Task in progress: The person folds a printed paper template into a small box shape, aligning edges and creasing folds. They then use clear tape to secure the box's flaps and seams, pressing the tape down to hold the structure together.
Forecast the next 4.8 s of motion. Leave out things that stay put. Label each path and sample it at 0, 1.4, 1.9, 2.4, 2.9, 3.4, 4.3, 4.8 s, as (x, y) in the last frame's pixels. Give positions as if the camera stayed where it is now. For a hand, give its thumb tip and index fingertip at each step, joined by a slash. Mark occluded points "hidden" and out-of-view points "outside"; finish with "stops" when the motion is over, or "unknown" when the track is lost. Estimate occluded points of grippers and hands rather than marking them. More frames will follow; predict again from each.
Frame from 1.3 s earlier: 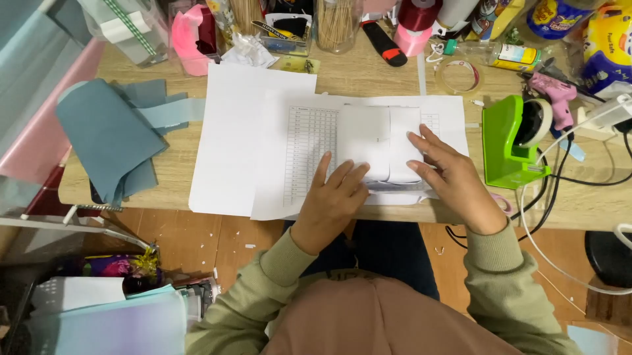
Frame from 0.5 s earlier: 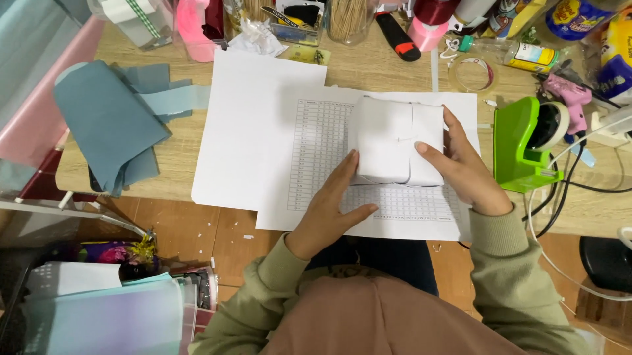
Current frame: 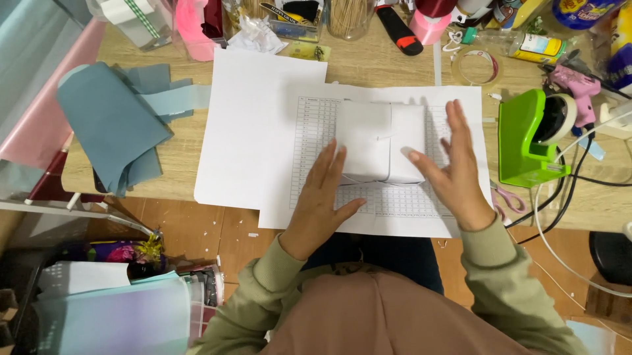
paper sheet with printed table: (375, 160) (378, 158) (375, 159) (376, 157) (387, 158) (397, 158) (384, 158) (380, 159)
left hand: (363, 198)/(345, 145) (391, 198)/(381, 151) (328, 146)/(306, 121) (294, 156)/(262, 123) (286, 151)/(261, 108) (321, 143)/(302, 93) (288, 157)/(258, 118) (289, 169)/(283, 135)
right hand: (409, 153)/(451, 103) (384, 213)/(383, 210) (457, 166)/(460, 154) (457, 177)/(506, 143) (485, 169)/(523, 132) (476, 167)/(491, 122) (492, 170)/(517, 125) (397, 185)/(396, 148)

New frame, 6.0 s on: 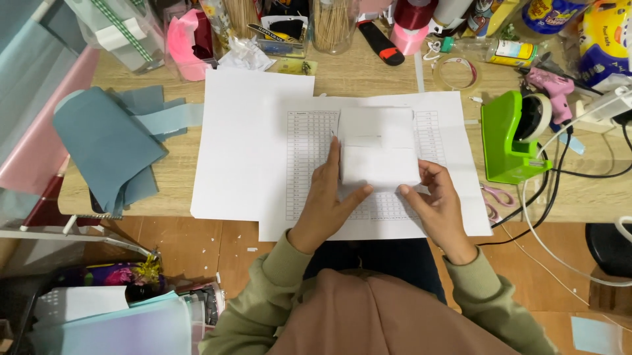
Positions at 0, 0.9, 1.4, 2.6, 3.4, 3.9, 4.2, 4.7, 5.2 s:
white paper-wrapped box: (378, 148) (375, 148) (375, 148) (375, 148) (375, 148) (376, 151) (393, 154) (374, 156) (370, 153)
left hand: (374, 185)/(333, 137) (280, 169)/(249, 146) (276, 169)/(242, 133) (377, 164)/(385, 112) (334, 182)/(308, 174) (350, 183)/(335, 160) (392, 231)/(381, 189) (402, 234)/(398, 195) (358, 225)/(368, 223)
right hand: (402, 186)/(417, 162) (461, 168)/(477, 145) (466, 167)/(490, 132) (387, 183)/(411, 120) (477, 179)/(495, 124) (397, 181)/(407, 148) (438, 134)/(428, 121) (390, 107)/(384, 113) (392, 138)/(390, 117)

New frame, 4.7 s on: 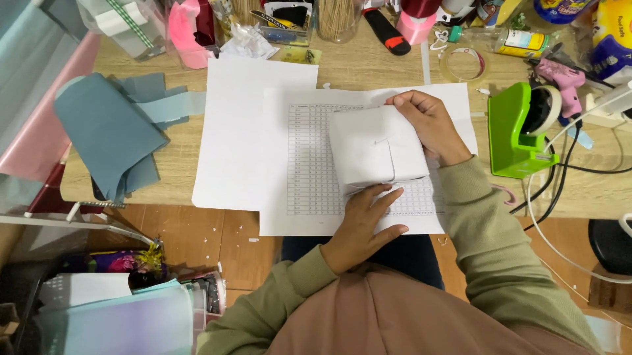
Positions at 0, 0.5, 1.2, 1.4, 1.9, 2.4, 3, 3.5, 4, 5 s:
paper sheet with printed table: (363, 161) (367, 155) (379, 146) (380, 145) (380, 146) (376, 148) (373, 145) (372, 142) (356, 121) (367, 137)
left hand: (405, 228)/(401, 188) (360, 218)/(370, 216) (365, 187)/(362, 201) (372, 186)/(364, 190) (368, 180)/(358, 177) (368, 179)/(362, 167) (366, 178)/(363, 171) (367, 175)/(363, 170) (383, 173)/(371, 164) (391, 180)/(373, 169)
right hand: (396, 98)/(389, 104) (396, 130)/(395, 108) (396, 235)/(390, 169) (414, 201)/(416, 185) (419, 181)/(426, 184) (418, 180)/(427, 182) (389, 177)/(388, 177) (393, 175)/(391, 174) (435, 111)/(429, 101) (472, 168)/(471, 171)

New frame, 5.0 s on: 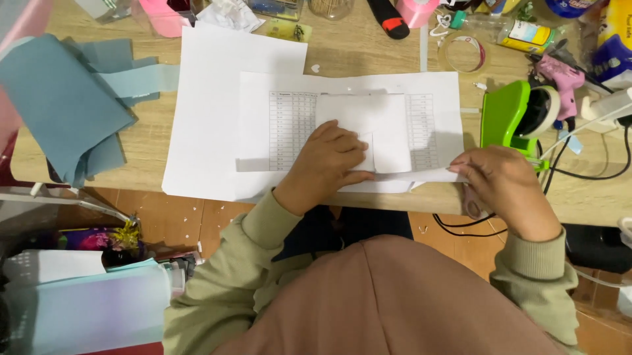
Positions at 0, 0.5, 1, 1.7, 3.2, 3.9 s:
left hand: (374, 174)/(356, 161) (374, 175)/(350, 166) (370, 178)/(360, 161) (353, 173)/(349, 171) (356, 167)/(343, 164) (358, 164)/(345, 161)
right hand: (459, 166)/(457, 169) (469, 157)/(478, 150) (378, 174)/(378, 170) (367, 171)/(368, 170) (569, 157)/(570, 150) (530, 143)/(528, 142)

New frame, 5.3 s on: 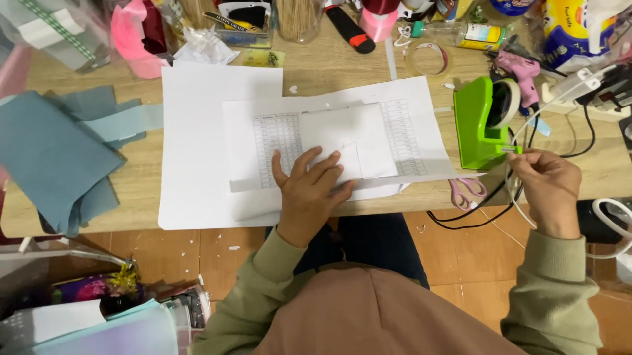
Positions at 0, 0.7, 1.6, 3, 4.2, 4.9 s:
paper sheet with printed table: (338, 144) (334, 149) (330, 155) stops
piece of clear tape: (510, 149) (510, 151) (376, 205) (358, 195) (352, 190) (352, 187)
left hand: (355, 176)/(338, 176) (356, 178)/(335, 177) (355, 183)/(338, 173) (360, 206)/(339, 179) (353, 185)/(338, 178) (354, 187)/(338, 176)
right hand: (511, 155)/(519, 164) (516, 159)/(518, 164) (381, 212)/(383, 204) (368, 197)/(367, 194) (358, 189)/(354, 188) (356, 187)/(353, 180)

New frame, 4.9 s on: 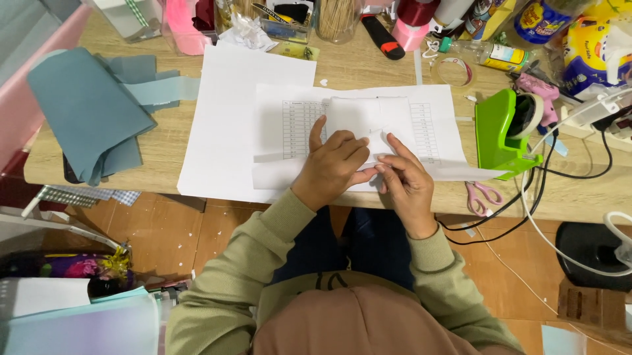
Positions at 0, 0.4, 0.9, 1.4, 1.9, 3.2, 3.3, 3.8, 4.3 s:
white paper-wrapped box: (370, 132) (369, 132) (370, 132) (368, 133) (376, 131) (380, 136) (378, 137) (379, 138) (378, 144)
paper sheet with printed table: (359, 136) (361, 135) (362, 136) (361, 136) (365, 133) (373, 139) (370, 140) (371, 146) (368, 149)
left hand: (378, 166)/(364, 153) (378, 166)/(365, 152) (375, 163)/(365, 151) (375, 167)/(368, 134) (355, 124)/(326, 100) (367, 206)/(370, 135) (358, 182)/(368, 138) (414, 235)/(396, 224) (367, 174)/(383, 188)
right hand: (380, 165)/(379, 158) (379, 164)/(392, 140) (375, 154)/(393, 128) (373, 146)/(386, 118) (442, 138)/(442, 126) (403, 193)/(401, 131) (406, 192)/(401, 140) (422, 92)/(405, 84) (404, 115)/(392, 114)

